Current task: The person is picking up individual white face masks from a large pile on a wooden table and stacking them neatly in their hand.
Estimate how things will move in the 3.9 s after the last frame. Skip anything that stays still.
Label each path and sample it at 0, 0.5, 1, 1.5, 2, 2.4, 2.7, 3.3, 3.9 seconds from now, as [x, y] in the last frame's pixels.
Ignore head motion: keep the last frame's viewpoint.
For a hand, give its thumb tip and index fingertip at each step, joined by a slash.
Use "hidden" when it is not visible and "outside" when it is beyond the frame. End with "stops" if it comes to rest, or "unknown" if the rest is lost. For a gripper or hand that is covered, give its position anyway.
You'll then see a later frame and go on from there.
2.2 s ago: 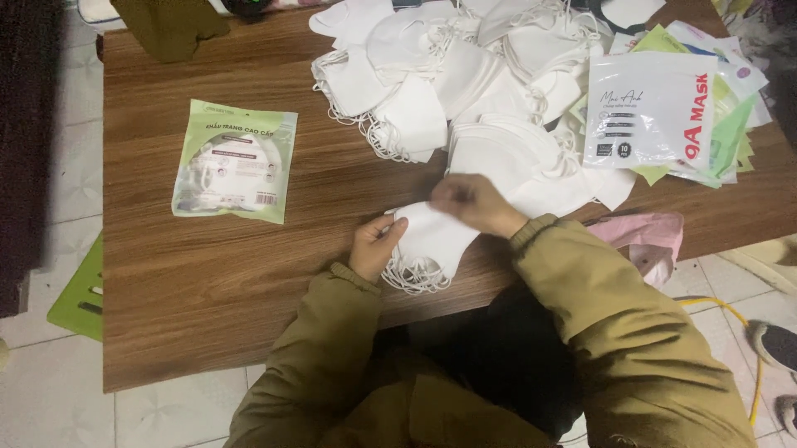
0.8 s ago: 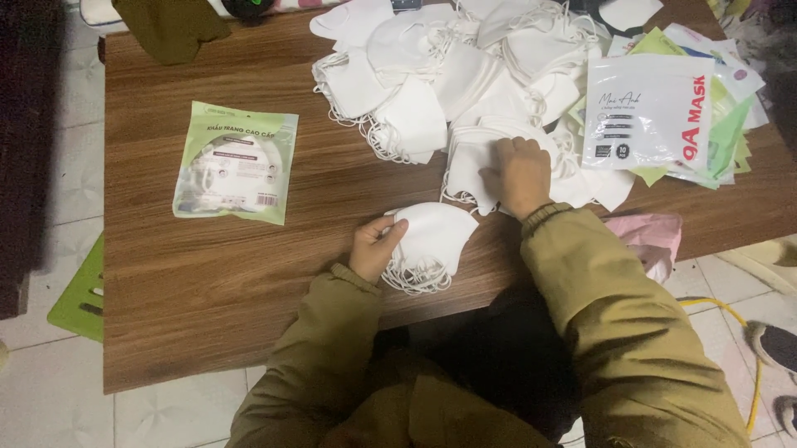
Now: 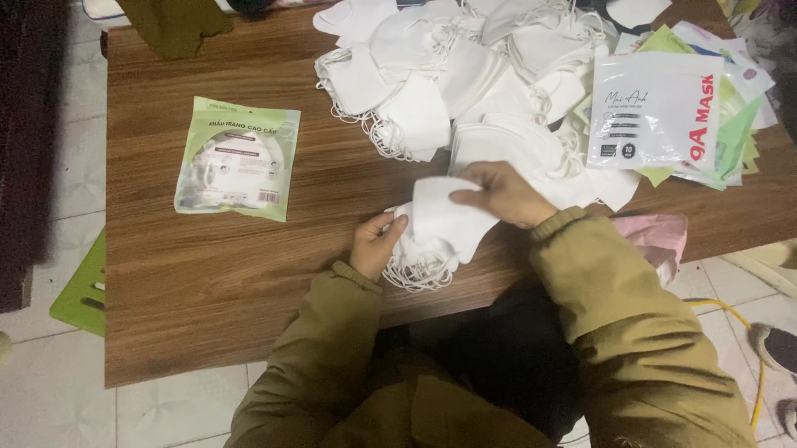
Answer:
white face mask: [450, 217] [438, 230] hidden hidden hidden hidden hidden hidden hidden
white face mask: hidden [486, 162] [486, 162] [486, 162] [486, 162] [486, 162] [485, 164] [484, 164] [456, 228]
right hand: [453, 194]/[453, 188] [437, 215]/[439, 206] [485, 160]/[492, 144] [493, 168]/[504, 144] [493, 164]/[496, 152] [495, 158]/[489, 144] [489, 169]/[492, 148] [490, 166]/[493, 151] [449, 220]/[450, 195]

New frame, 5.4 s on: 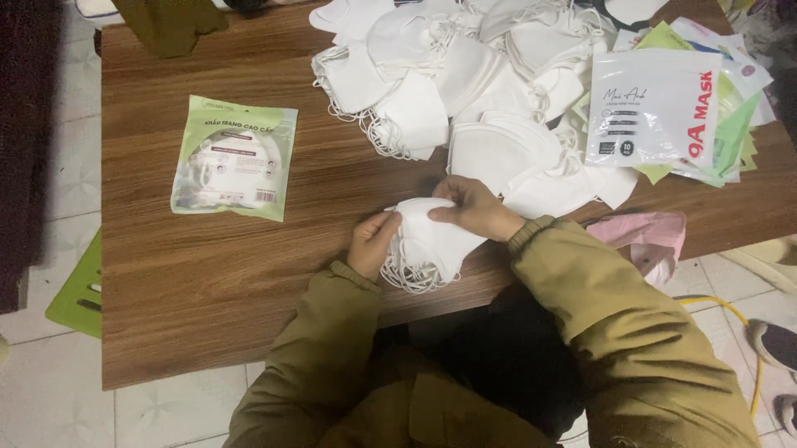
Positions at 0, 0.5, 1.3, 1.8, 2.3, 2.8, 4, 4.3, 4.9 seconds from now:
stack of white face masks: [426, 241] [426, 241] [428, 225] [426, 236] [399, 218] [406, 216] [418, 228] [417, 234] [417, 235]
left hand: [397, 217]/[403, 216] [396, 218]/[403, 216] [389, 213]/[394, 203] [409, 227]/[398, 204] [366, 203]/[358, 179] [370, 210]/[371, 190] [388, 211]/[394, 204] [390, 213]/[396, 212] [389, 213]/[394, 212]
right hand: [428, 216]/[435, 203] [429, 223]/[433, 201] [457, 186]/[459, 178] [429, 208]/[432, 200] [419, 239]/[431, 197] [454, 214]/[451, 182] [438, 201]/[439, 192] [433, 197]/[433, 186] [501, 163]/[512, 130]

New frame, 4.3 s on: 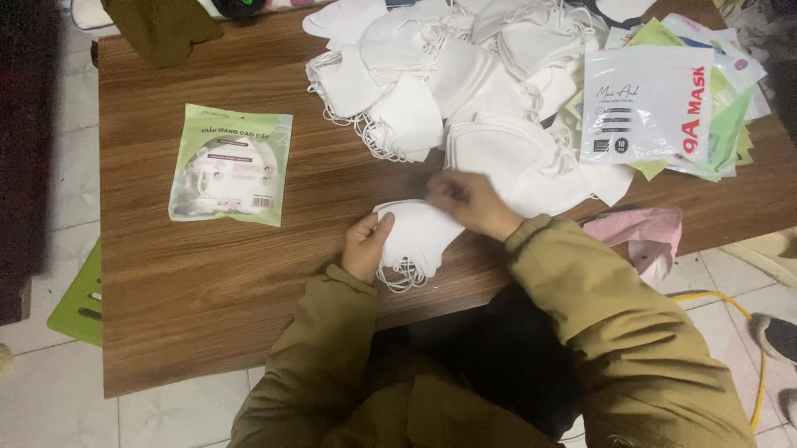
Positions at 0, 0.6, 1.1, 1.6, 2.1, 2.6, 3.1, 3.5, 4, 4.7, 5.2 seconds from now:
white face mask: [491, 158] [491, 158] [481, 154] [482, 168] [481, 167] [439, 227] [427, 231] hidden hidden hidden hidden
right hand: [429, 199]/[429, 188] [497, 164]/[508, 130] [497, 138]/[505, 130] [497, 162]/[502, 145] [490, 162]/[496, 154] [441, 203]/[441, 190] [431, 211]/[429, 200] [436, 198]/[434, 190] [491, 170]/[500, 141] [494, 166]/[498, 144] [483, 163]/[488, 140]

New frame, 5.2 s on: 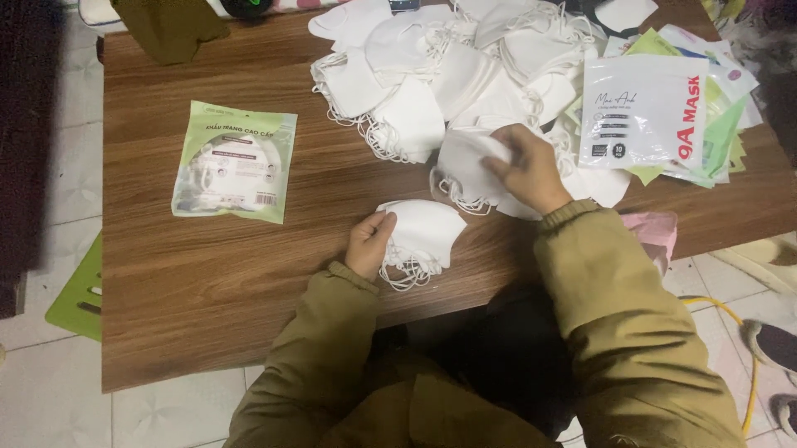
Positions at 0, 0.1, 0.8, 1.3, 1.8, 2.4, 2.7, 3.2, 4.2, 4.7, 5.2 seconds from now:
white face mask: [477, 168] [467, 163] [432, 233] [428, 238] hidden hidden hidden hidden hidden hidden hidden
white face mask: hidden hidden hidden hidden hidden hidden [484, 163] [484, 163] [440, 218] [428, 233] hidden
right hand: [485, 165]/[490, 142] [487, 162]/[496, 136] [431, 214]/[437, 207] [426, 222]/[429, 211] [416, 234]/[417, 206] [432, 213]/[434, 205] [423, 216]/[428, 209] [493, 172]/[501, 138] [453, 198]/[449, 189] [431, 218]/[436, 209] [487, 173]/[497, 134]

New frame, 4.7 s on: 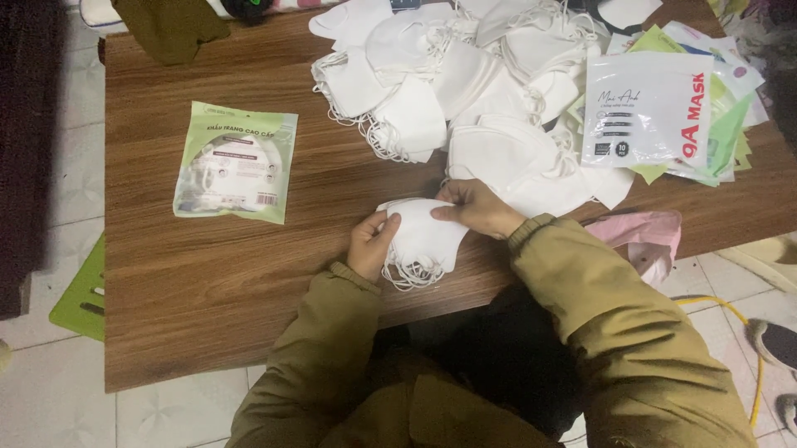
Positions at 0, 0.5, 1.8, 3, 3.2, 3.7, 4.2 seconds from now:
white face mask: [484, 158] [484, 158] [441, 214] hidden hidden hidden hidden
left hand: [396, 218]/[400, 213] [399, 219]/[401, 213] [388, 215]/[394, 204] [377, 214]/[378, 203] [382, 214]/[371, 188] [397, 226]/[400, 208] [411, 239]/[406, 207]
right hand: [431, 217]/[437, 208] [488, 172]/[497, 133] [451, 190]/[453, 184] [494, 169]/[506, 128] [494, 168]/[504, 142] stops

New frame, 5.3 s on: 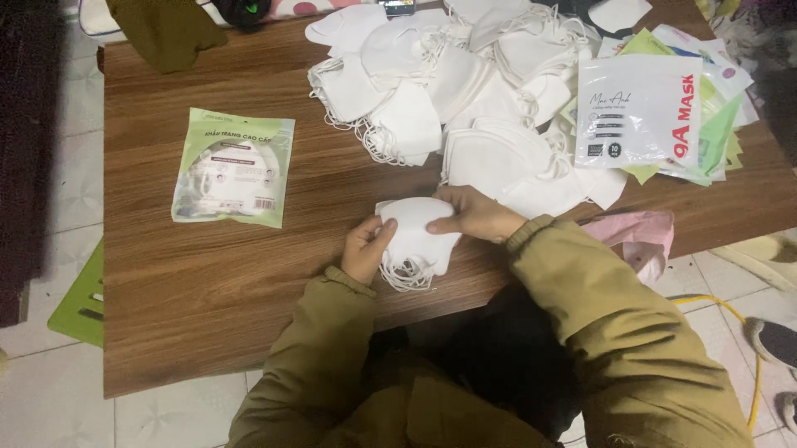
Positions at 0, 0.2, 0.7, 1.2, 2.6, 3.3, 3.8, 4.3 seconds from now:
white face mask: [482, 162] [482, 162] [482, 162] [482, 162] [435, 231] hidden hidden hidden
right hand: [427, 229]/[428, 214] [440, 200]/[442, 190] [489, 177]/[501, 148] [501, 159]/[497, 143] [434, 216]/[435, 210] [440, 190]/[445, 181] [489, 173]/[497, 142] [489, 146]/[497, 140]

